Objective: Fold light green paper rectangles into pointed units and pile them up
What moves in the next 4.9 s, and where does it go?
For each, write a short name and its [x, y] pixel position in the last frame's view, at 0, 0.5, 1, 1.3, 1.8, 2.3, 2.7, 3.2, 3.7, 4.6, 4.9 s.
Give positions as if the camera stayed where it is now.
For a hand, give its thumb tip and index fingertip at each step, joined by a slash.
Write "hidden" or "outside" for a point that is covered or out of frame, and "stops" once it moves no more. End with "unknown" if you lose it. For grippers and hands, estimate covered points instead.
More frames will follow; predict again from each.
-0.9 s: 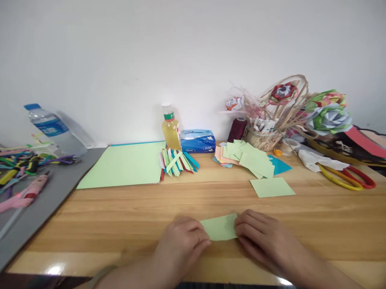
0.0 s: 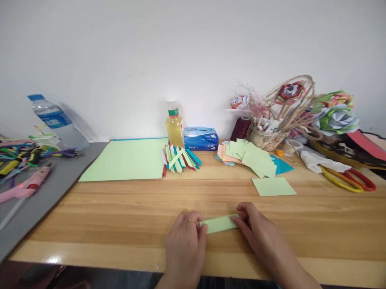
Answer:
light green paper rectangle: [219, 224] [219, 224] [220, 224] [223, 224] [222, 225] [216, 181] [217, 181] [217, 180] [215, 181] [215, 174] [205, 182]
left hand: [199, 224]/[201, 221] [198, 222]/[201, 223] [197, 221]/[203, 228] [196, 222]/[202, 226] [196, 222]/[200, 226] [215, 209]/[215, 189] [221, 205]/[214, 181] [215, 203]/[211, 182] [214, 205]/[207, 183] [217, 207]/[219, 191] [217, 189]/[219, 192]
right hand: [236, 214]/[238, 215] [235, 215]/[239, 220] [237, 216]/[237, 222] [244, 218]/[238, 212] outside/[210, 229] [218, 222]/[215, 185] [227, 216]/[221, 182] [211, 216]/[210, 181] [233, 214]/[226, 183] [228, 181]/[224, 181] [220, 200]/[212, 194]

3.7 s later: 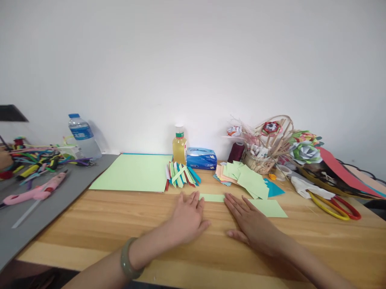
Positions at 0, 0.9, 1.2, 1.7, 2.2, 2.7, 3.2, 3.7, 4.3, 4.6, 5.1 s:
light green paper rectangle: [212, 197] [212, 191] [203, 197] [210, 207] [216, 209] [212, 215] [213, 209] [211, 205] stops
left hand: [210, 221]/[204, 200] [213, 222]/[215, 207] [212, 204]/[214, 207] [209, 212]/[213, 206] [205, 219]/[207, 221] [203, 220]/[205, 224] [207, 211]/[208, 209] [205, 212]/[207, 213] [202, 212]/[207, 214] [200, 213]/[207, 214] [203, 211]/[206, 213]
right hand: [227, 232]/[222, 201] [223, 198]/[219, 198] [215, 214]/[208, 208] [220, 220]/[212, 219] [220, 219]/[215, 221] [215, 223]/[213, 222] [213, 223]/[211, 221] [213, 214]/[211, 219] [211, 211]/[213, 217] stops

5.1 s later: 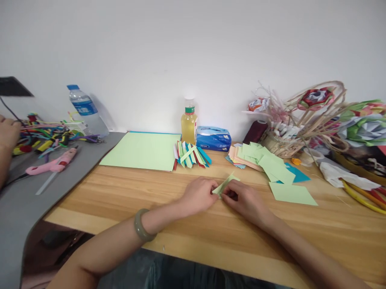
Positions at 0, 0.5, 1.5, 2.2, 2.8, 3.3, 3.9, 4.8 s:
light green paper rectangle: [224, 185] [228, 185] [222, 194] [227, 207] stops
left hand: [215, 193]/[217, 195] [210, 193]/[215, 183] [216, 192]/[213, 190] [215, 190]/[214, 192] [215, 193]/[211, 191] [216, 190]/[209, 193] [218, 197]/[210, 198] [211, 198]/[218, 196]
right hand: [225, 193]/[225, 197] [234, 203]/[221, 198] [228, 218]/[214, 215] [228, 189]/[224, 189] [228, 193]/[222, 195] [230, 196]/[221, 196] [230, 197]/[221, 196] [246, 199]/[228, 197]

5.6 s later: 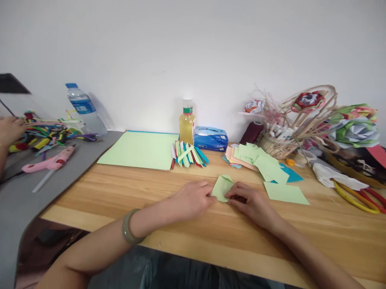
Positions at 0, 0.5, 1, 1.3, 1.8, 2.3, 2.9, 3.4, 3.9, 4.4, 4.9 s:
light green paper rectangle: [222, 189] [223, 188] [222, 186] [222, 186] [223, 186] [222, 186] [224, 187] [224, 190] [230, 198] [228, 202] [227, 201]
left hand: [213, 201]/[209, 202] [213, 206]/[213, 206] [214, 207]/[211, 207] [213, 208]/[212, 208] [214, 207]/[218, 203] [214, 207]/[217, 204] [214, 206]/[218, 203] [207, 194]/[211, 191] [210, 197]/[215, 194] [218, 190]/[220, 190] [217, 190]/[220, 188]
right hand: [229, 199]/[226, 200] [226, 198]/[227, 203] [225, 195]/[228, 200] [226, 195]/[227, 200] [226, 193]/[228, 201] [226, 192]/[230, 199] [236, 203]/[227, 201] [230, 211]/[222, 204] [234, 192]/[227, 186] [231, 186]/[228, 186] [234, 185]/[228, 186]

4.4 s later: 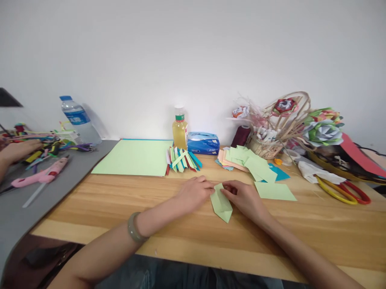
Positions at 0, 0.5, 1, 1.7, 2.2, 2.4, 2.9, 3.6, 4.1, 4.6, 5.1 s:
light green paper rectangle: [221, 203] [221, 202] [220, 204] [220, 204] [221, 204] [221, 204] [222, 202] [220, 191] stops
left hand: [211, 193]/[213, 192] [211, 192]/[214, 190] [209, 195]/[212, 192] [211, 195]/[216, 191] [210, 196]/[215, 190] [209, 196]/[215, 191] [209, 196]/[215, 191] [214, 196]/[214, 190] [211, 201]/[209, 201] [213, 202]/[210, 199] [210, 197]/[210, 199]
right hand: [223, 188]/[221, 187] [226, 187]/[222, 188] [223, 189]/[220, 192] [225, 191]/[219, 193] [225, 193]/[215, 188] [232, 194]/[218, 191] [235, 192]/[218, 187] [230, 189]/[226, 192] [230, 196]/[225, 197] [228, 194]/[229, 200] [228, 192]/[230, 197]

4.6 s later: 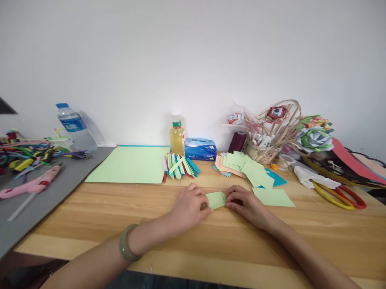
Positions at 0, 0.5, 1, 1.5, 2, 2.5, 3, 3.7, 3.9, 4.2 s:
left hand: [210, 210]/[208, 207] [208, 205]/[208, 207] [206, 201]/[206, 205] [206, 201]/[206, 205] [212, 209]/[214, 207] [206, 209]/[205, 209] [204, 209]/[203, 211] [208, 210]/[212, 205] [205, 207]/[209, 203] [212, 207]/[213, 200]
right hand: [226, 201]/[228, 207] [226, 199]/[228, 204] [227, 198]/[228, 204] [228, 199]/[229, 202] [231, 203]/[223, 206] [237, 209]/[227, 206] [239, 210]/[227, 205] [239, 210]/[225, 204] [241, 212]/[226, 206] [226, 232]/[211, 229]

